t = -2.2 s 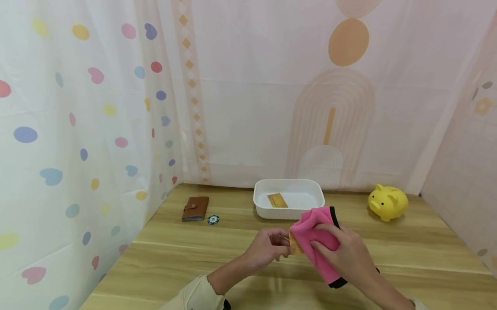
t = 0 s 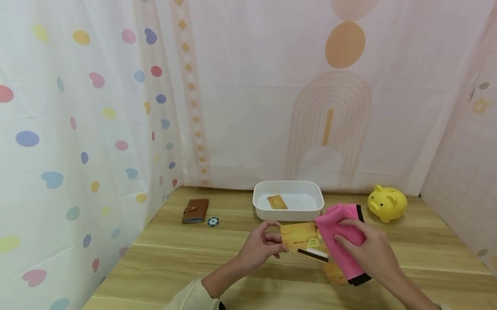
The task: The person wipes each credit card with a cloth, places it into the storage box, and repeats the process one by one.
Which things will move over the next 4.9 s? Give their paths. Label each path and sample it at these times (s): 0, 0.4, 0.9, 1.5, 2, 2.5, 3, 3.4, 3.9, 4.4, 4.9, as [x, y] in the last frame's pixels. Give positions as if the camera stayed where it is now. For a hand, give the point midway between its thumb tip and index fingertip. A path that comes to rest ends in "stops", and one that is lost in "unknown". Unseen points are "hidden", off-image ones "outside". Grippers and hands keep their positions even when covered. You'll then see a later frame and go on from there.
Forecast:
pink cloth with black trim: [343, 239] [343, 239] [342, 239] [342, 242] [339, 243] [330, 241] [313, 238] [309, 237] [308, 237] [313, 236] [319, 234]
gold credit card: [300, 236] [300, 235] [303, 236] [297, 241] [294, 230] [294, 228] [287, 232] [288, 234] [289, 236] stops
left hand: [273, 235] [276, 237] [277, 239] [272, 235] [271, 231] [275, 238] [279, 239] [281, 242] [281, 244] [277, 245] [276, 244]
right hand: [325, 231] [324, 231] [324, 231] [323, 232] [321, 232] [311, 232] [295, 230] [290, 231] [291, 232] [296, 230] [301, 228]

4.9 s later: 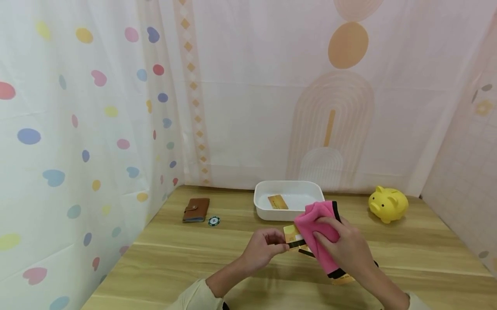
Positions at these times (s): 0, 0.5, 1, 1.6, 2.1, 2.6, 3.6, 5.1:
pink cloth with black trim: [321, 234] [326, 233] [333, 234] [334, 239] [336, 240] [336, 242] [350, 243] [347, 244]
gold credit card: [294, 235] [296, 233] [291, 219] [282, 204] [273, 202] stops
left hand: [277, 244] [274, 242] [266, 228] [262, 208] [260, 203] [271, 215] [291, 244] [288, 249]
right hand: [303, 228] [308, 225] [315, 226] [315, 231] [317, 231] [317, 232] [330, 235] [328, 234]

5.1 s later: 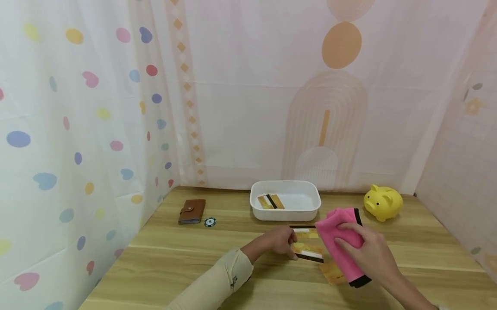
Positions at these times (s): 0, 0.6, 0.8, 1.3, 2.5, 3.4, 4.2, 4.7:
pink cloth with black trim: [342, 243] [341, 243] [340, 244] [337, 246] [326, 244] [324, 242] [330, 239] [335, 238]
gold credit card: [309, 251] [308, 254] [307, 251] [307, 243] [302, 244] [303, 242] [303, 237] [302, 234]
left hand: [284, 249] [283, 246] [282, 244] [286, 241] [294, 243] [291, 241] [285, 240] [279, 238]
right hand: [323, 234] [322, 234] [321, 235] [318, 237] [307, 236] [307, 233] [312, 231] [316, 229]

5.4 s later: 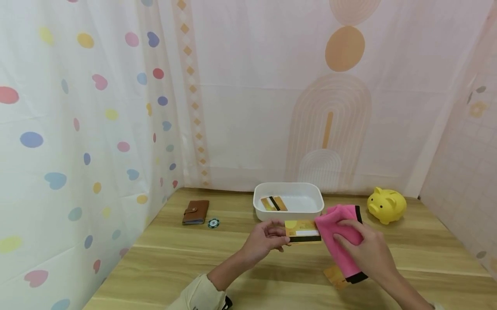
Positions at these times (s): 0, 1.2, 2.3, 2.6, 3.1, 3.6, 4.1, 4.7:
pink cloth with black trim: [342, 240] [343, 240] [326, 236] [317, 235] [311, 233] [308, 234] [316, 235] [325, 235]
gold credit card: [303, 231] [300, 231] [294, 225] [289, 226] [290, 228] [291, 231] [292, 234] [295, 230]
right hand: [323, 231] [324, 231] [308, 228] [299, 227] [293, 226] [291, 228] [299, 229] [307, 227]

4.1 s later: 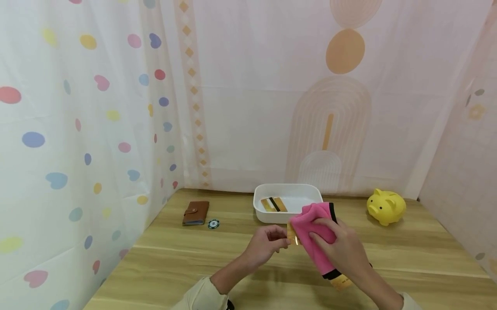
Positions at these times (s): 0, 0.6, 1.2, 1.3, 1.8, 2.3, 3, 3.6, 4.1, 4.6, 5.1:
pink cloth with black trim: [317, 236] [325, 235] [335, 236] [336, 237] [337, 239] [337, 240] stops
gold credit card: [293, 234] [295, 231] [285, 211] [283, 208] [273, 203] [280, 205] stops
gold credit card: hidden hidden [305, 235] [305, 235] [305, 235] [305, 235] [305, 235] [307, 233] [307, 237] [307, 241] [311, 245]
left hand: [279, 238] [274, 235] [263, 216] [261, 213] [257, 206] [262, 214] [286, 232] [285, 232] [284, 236] [285, 239] [288, 242]
right hand: [299, 229] [307, 228] [317, 228] [317, 229] [318, 231] stops

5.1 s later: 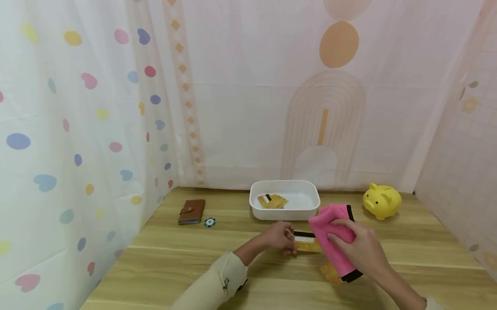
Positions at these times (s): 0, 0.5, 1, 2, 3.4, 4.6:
pink cloth with black trim: [335, 239] [332, 238] [324, 239] [323, 238] [332, 233] [339, 230]
gold credit card: [307, 242] [303, 231] [300, 236] hidden [301, 232] [299, 225]
left hand: [285, 239] [285, 234] [287, 237] [293, 240] [280, 236] [273, 226]
right hand: [316, 229] [313, 230] [306, 230] [306, 230] [314, 225] [321, 222]

